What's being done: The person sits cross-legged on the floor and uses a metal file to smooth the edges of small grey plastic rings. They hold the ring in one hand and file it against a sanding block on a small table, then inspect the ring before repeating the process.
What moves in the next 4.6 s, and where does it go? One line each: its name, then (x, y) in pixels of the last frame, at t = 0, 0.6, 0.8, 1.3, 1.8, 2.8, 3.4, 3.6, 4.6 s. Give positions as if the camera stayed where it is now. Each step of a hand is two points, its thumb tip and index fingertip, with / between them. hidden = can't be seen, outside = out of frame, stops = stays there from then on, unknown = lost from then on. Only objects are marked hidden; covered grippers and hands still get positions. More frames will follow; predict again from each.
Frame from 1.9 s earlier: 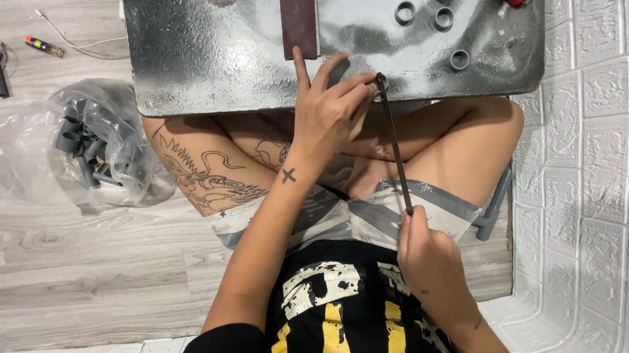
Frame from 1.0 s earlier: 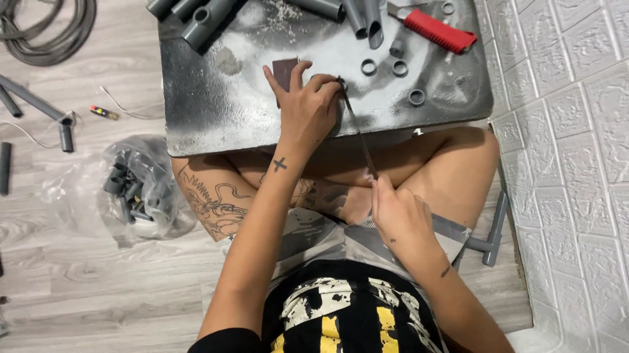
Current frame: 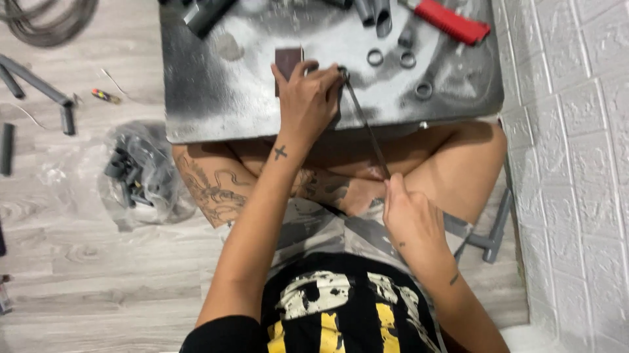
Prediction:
small grey plastic ring: (342, 75) (338, 75) (337, 74) (337, 76) (335, 76) (332, 77) (331, 83) stops
left hand: (341, 80)/(338, 76) (336, 82)/(336, 79) (335, 82)/(336, 80) (335, 85)/(337, 79) (334, 83)/(336, 79) (333, 83)/(334, 79) (337, 85)/(337, 86) (336, 86)/(335, 89) (285, 68)/(277, 42)
right hand: (388, 189)/(397, 194) (380, 185)/(389, 191) (375, 182)/(384, 190) (375, 183)/(382, 192) (375, 186)/(383, 195) (375, 186)/(379, 195) (381, 193)/(386, 197) (387, 189)/(391, 195) (387, 200)/(385, 184)

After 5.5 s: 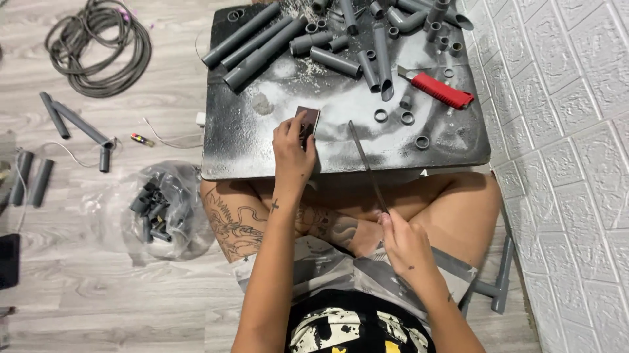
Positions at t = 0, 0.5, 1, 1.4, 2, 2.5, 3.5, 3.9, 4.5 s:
long metal file: (368, 168) (393, 135) (377, 149) (379, 148) (381, 147) (376, 159) (387, 171) (368, 175) (368, 176)
small grey plastic ring: hidden hidden hidden (324, 129) (353, 144) (349, 135) (342, 131) (346, 134) (348, 133)
left hand: (310, 139)/(306, 112) (341, 139)/(355, 135) (333, 133)/(343, 114) (325, 137)/(329, 120) (349, 156)/(344, 121) (348, 132)/(349, 128) (341, 146)/(345, 112) (342, 137)/(345, 126) (344, 138)/(345, 130)
right hand: (384, 214)/(383, 228) (398, 195)/(405, 193) (389, 201)/(395, 201) (386, 201)/(392, 202) (391, 199)/(394, 213) (393, 206)/(398, 227) (407, 227)/(406, 234) (387, 231)/(390, 240) (387, 232)/(392, 244)

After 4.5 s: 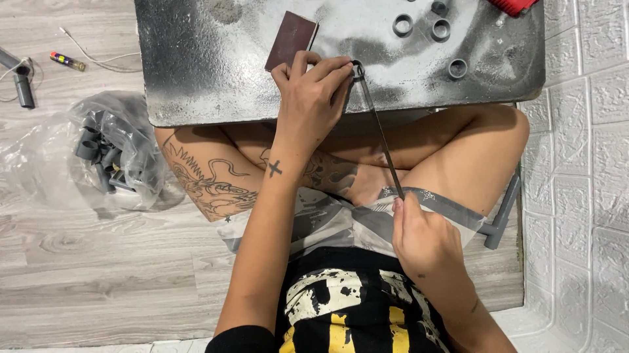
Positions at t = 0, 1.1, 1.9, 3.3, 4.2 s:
long metal file: (379, 131) (381, 128) (379, 127) (374, 128) (371, 121)
left hand: (349, 77)/(351, 65) (353, 80)/(350, 77) (351, 79)/(348, 80) (348, 79)/(349, 76) (339, 72)/(343, 67)
right hand: (400, 205)/(405, 219) (401, 204)/(407, 219) (398, 199)/(403, 209) (389, 198)/(395, 210) (390, 192)/(398, 203)

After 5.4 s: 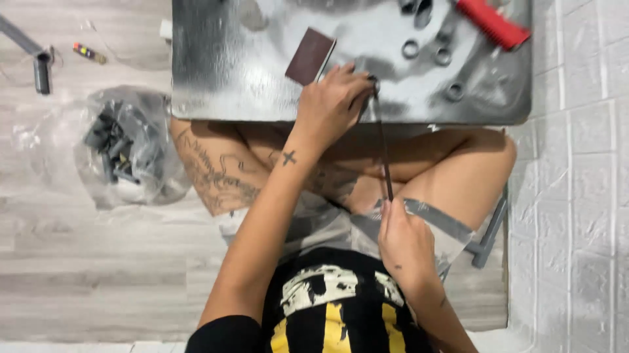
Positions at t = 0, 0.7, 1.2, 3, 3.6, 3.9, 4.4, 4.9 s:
long metal file: (382, 141) (378, 145) (380, 147) outside outside outside outside outside
small grey plastic ring: (371, 84) (365, 87) (361, 92) hidden outside outside outside outside
left hand: (359, 91)/(366, 86) (290, 92)/(296, 117) (355, 103)/(365, 55) outside outside outside outside outside
right hand: (384, 208)/(390, 217) (390, 202)/(395, 209) (393, 208)/(394, 215) outside outside outside outside outside

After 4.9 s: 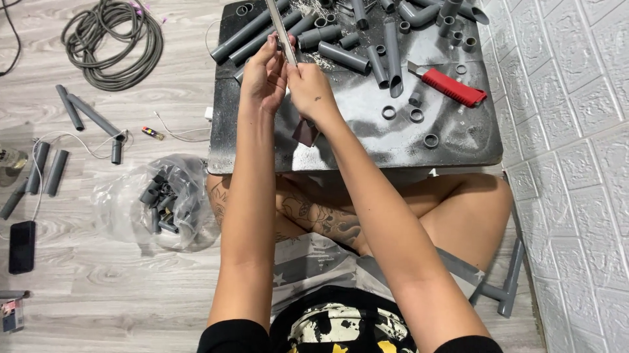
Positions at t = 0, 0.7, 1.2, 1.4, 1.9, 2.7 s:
long metal file: (280, 27) (283, 51) (263, 61) (282, 60) (273, 53) (257, 77)
left hand: (268, 39)/(279, 33) (270, 43)/(282, 48) unknown
right hand: (292, 67)/(291, 88) (284, 69)/(279, 86) (279, 96)/(282, 117) (290, 91)/(288, 110) (278, 80)/(278, 98) (278, 121)/(283, 142)

